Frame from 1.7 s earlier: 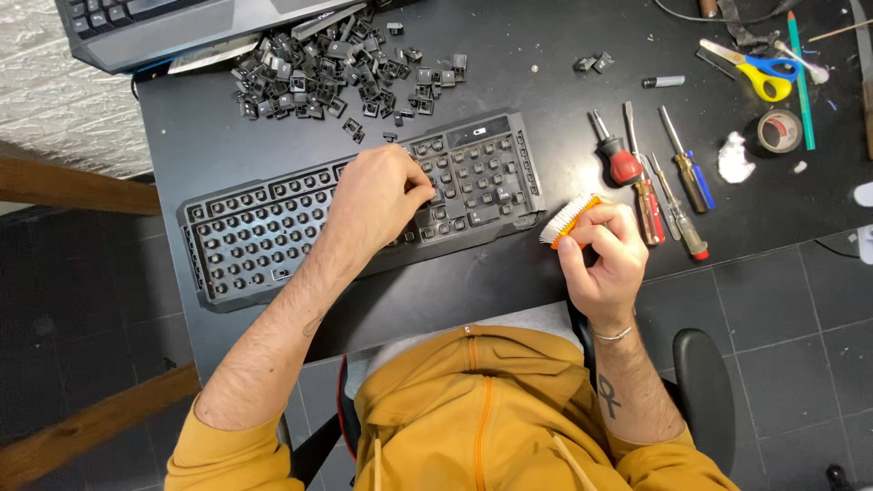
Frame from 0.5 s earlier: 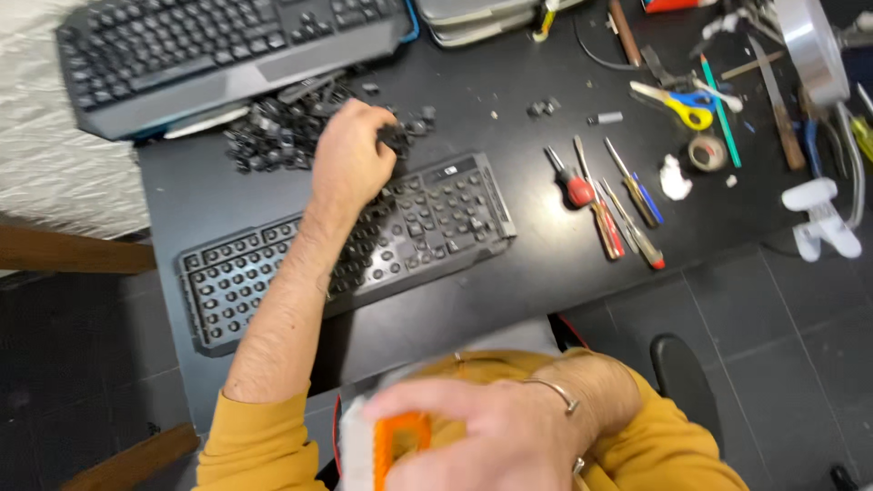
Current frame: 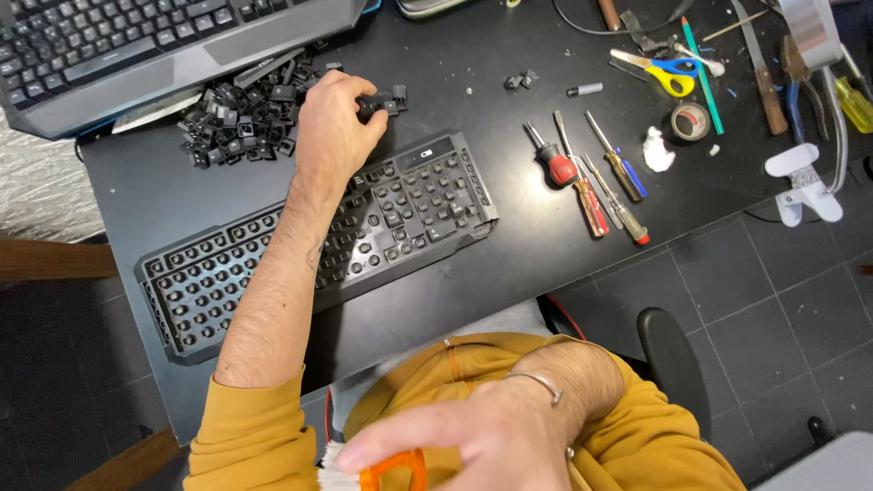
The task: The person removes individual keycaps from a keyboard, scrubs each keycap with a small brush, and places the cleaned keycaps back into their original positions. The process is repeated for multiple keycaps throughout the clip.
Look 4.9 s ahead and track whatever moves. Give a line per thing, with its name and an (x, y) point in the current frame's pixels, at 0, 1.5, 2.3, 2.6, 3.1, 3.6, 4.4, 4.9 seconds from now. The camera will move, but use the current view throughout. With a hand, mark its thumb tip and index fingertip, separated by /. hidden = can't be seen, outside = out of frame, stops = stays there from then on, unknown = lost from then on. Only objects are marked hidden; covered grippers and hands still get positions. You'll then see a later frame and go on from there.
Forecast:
orange scrub brush with white bristles: (371, 472) (436, 257) (416, 291) (485, 230) (458, 250) (466, 254) (422, 281) (490, 233)
small square black keycap: (366, 106) (416, 240) (416, 252) (422, 275) (422, 278) (412, 242) (421, 251) (424, 253)
left hand: (382, 113)/(374, 91) (415, 245)/(416, 228) (420, 260)/(417, 243) (423, 283)/(422, 265) (427, 286)/(429, 268) (412, 250)/(418, 224) (420, 262)/(424, 242) (425, 262)/(426, 242)
right hand: outside/(408, 478) (429, 279)/(448, 282) (398, 338)/(422, 332) (463, 252)/(482, 259) (439, 274)/(459, 287) (455, 294)/(481, 287) (411, 306)/(428, 317) (471, 256)/(495, 264)

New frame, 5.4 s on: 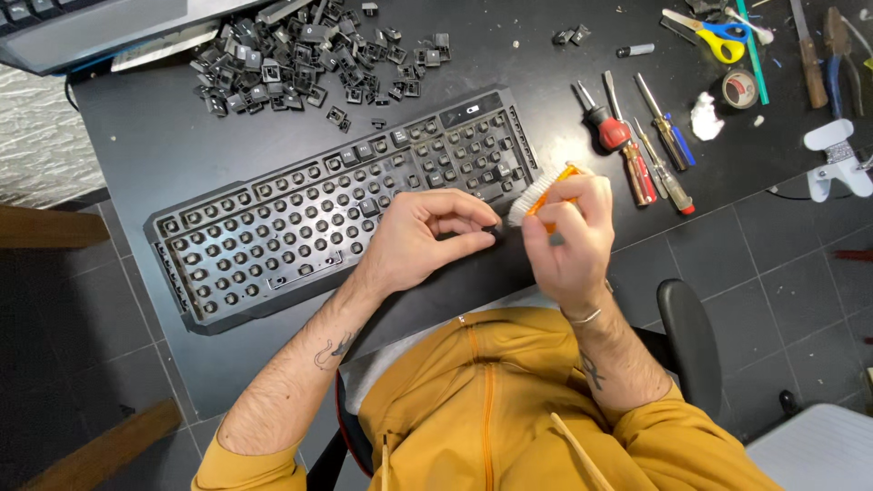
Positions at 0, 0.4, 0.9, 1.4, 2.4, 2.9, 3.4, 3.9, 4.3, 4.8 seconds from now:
orange scrub brush with white bristles: (548, 195) (510, 290) (513, 244) (505, 253) (482, 266) (500, 244) (578, 183) (550, 184) (534, 197) (490, 283)
small square black keycap: (494, 232) (474, 207) (496, 233) (490, 238) hidden hidden (480, 217) (488, 229) (485, 231) (474, 231)
left hand: (493, 243)/(494, 220) (476, 219)/(471, 188) (492, 253)/(499, 219) (486, 241)/(489, 225) (479, 233)/(472, 204) (486, 234)/(470, 195) (474, 221)/(447, 189) (482, 232)/(449, 202) (479, 235)/(449, 201) (469, 230)/(468, 216)
right hand: (529, 210)/(542, 227) (526, 354)/(522, 333) (498, 287)/(515, 284) (487, 297)/(503, 294) (468, 310)/(486, 310) (488, 284)/(503, 284) (544, 210)/(556, 224) (519, 223)/(537, 228) (503, 231)/(508, 245) (473, 336)/(488, 331)

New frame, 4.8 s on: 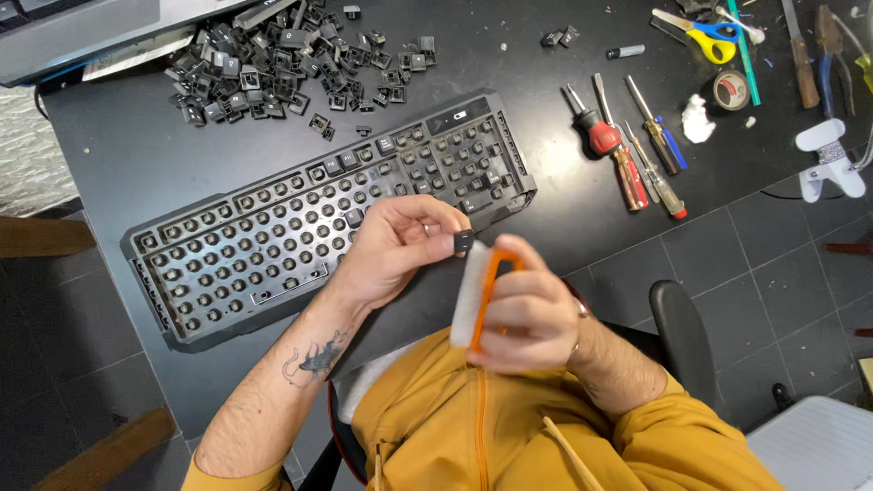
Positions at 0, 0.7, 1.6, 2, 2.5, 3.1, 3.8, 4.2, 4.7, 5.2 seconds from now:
orange scrub brush with white bristles: (480, 296) (480, 246) (556, 206) stops
small square black keycap: (462, 241) hidden (357, 188) (363, 203) (377, 231) (373, 232) (373, 230) stops
left hand: (458, 241)/(456, 226) (475, 239)/(478, 229) (362, 200)/(352, 166) (361, 211)/(367, 194) (381, 242)/(383, 224) (372, 246)/(371, 225) (377, 241)/(378, 228) (374, 240)/(376, 217) stops
right hand: (464, 351)/(479, 345) (467, 271)/(487, 279) (553, 218)/(560, 227) (542, 219)/(554, 224) (536, 219)/(550, 227) stops

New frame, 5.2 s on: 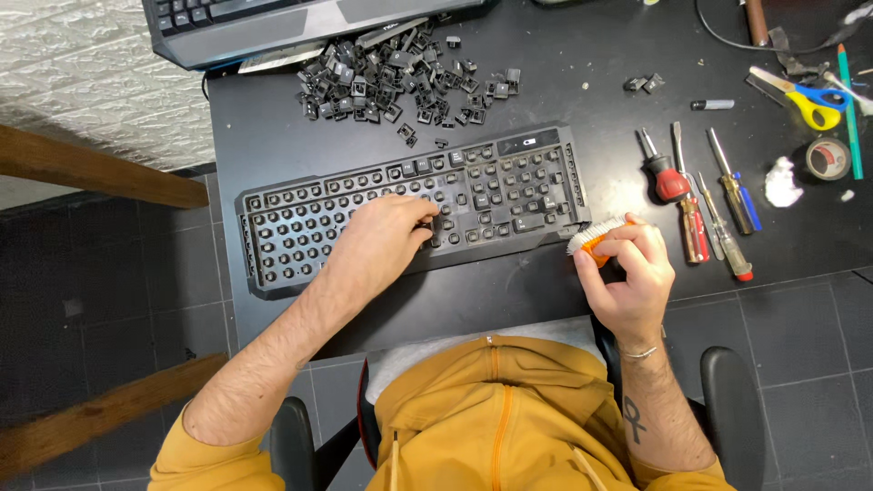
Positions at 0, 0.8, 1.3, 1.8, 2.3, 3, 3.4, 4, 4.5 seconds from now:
orange scrub brush with white bristles: (600, 239) (600, 238) (604, 241) (603, 243) (602, 244) (602, 247) (544, 250) (497, 321) (598, 233)
wide black keycap: hidden hidden hidden hidden (417, 89) (483, 208) (506, 263) (512, 245) (520, 267)
left hand: (428, 232)/(432, 219) (419, 225)/(419, 202) (417, 114)/(428, 99) (435, 97)/(425, 80) (413, 97)/(413, 77) (484, 222)/(503, 191) (518, 280)/(529, 249) (510, 265)/(514, 233) (520, 287)/(521, 263)
right hand: (578, 246)/(596, 257) (578, 246)/(596, 257) (584, 247)/(601, 256) (590, 250)/(603, 260) (589, 252)/(602, 261) (567, 262)/(587, 270) (520, 268)/(535, 282) (481, 364)/(497, 363) (566, 244)/(577, 264)

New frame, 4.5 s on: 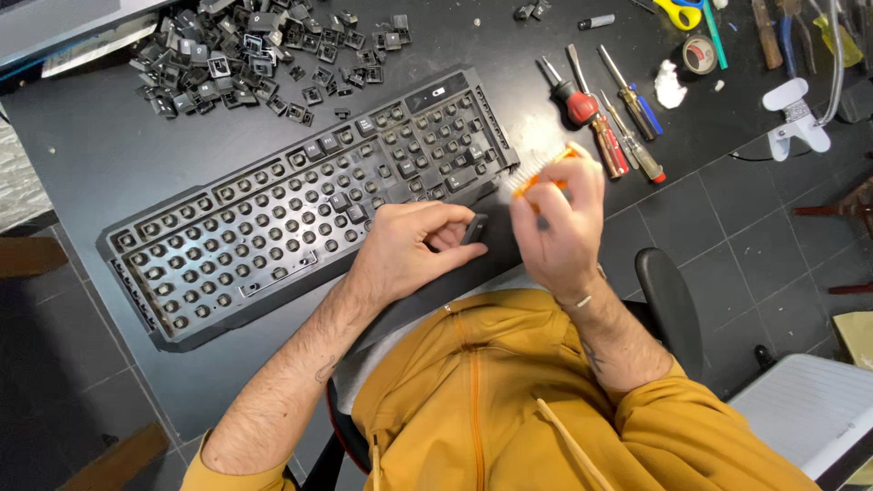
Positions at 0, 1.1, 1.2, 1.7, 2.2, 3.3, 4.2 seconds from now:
orange scrub brush with white bristles: (546, 172) (491, 233) (466, 263) (468, 249) (476, 244) (529, 176) (472, 238)
wide black keycap: (475, 229) (468, 215) (467, 212) (452, 207) (462, 220) (468, 226) (457, 210)
left hand: (480, 250)/(475, 225) (471, 227)/(474, 204) (460, 225)/(462, 203) (449, 215)/(448, 192) (462, 233)/(463, 209) (467, 227)/(467, 214) (449, 216)/(453, 204)
right hand: (518, 192)/(532, 209) (468, 280)/(486, 278) (444, 306)/(461, 302) (453, 293)/(467, 293) (460, 286)/(468, 294) (510, 190)/(522, 209) (462, 270)/(476, 285)

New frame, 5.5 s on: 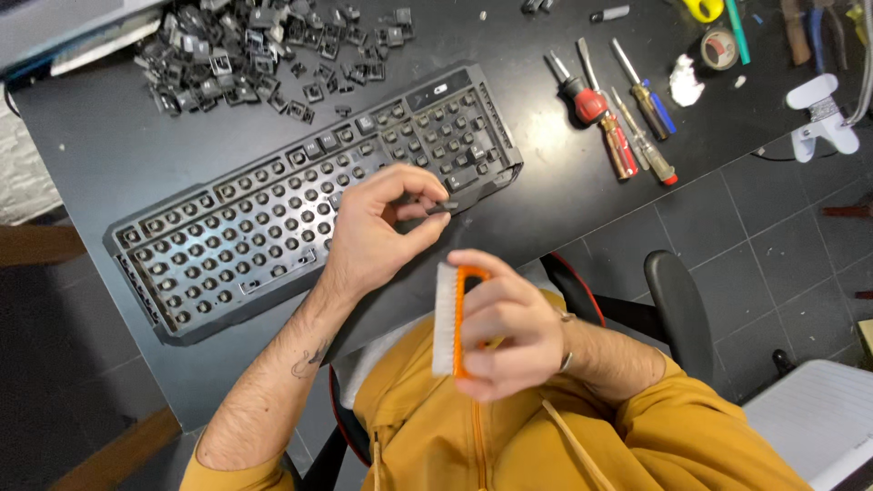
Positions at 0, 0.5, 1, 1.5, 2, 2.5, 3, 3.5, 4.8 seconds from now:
orange scrub brush with white bristles: (454, 321) (516, 187) (539, 160) (479, 288) (510, 188) (546, 159) (544, 148) (533, 143) (460, 226)
wide black keycap: (442, 207) (460, 223) (458, 221) (445, 206) (459, 214) (459, 213) (463, 221) (460, 220) (446, 208)
left hand: (443, 214)/(443, 203) (464, 229)/(472, 216) (469, 227)/(467, 212) (457, 215)/(454, 190) (461, 225)/(462, 203) (455, 222)/(454, 197) (462, 233)/(463, 210) (459, 232)/(461, 210) (439, 224)/(448, 204)
right hand: (457, 381)/(474, 361) (481, 209)/(504, 220) (514, 179)/(536, 193) (481, 348)/(499, 334) (483, 225)/(507, 228) (514, 188)/(534, 198) (513, 178)/(530, 189) (502, 172)/(519, 184) (439, 270)/(460, 272)

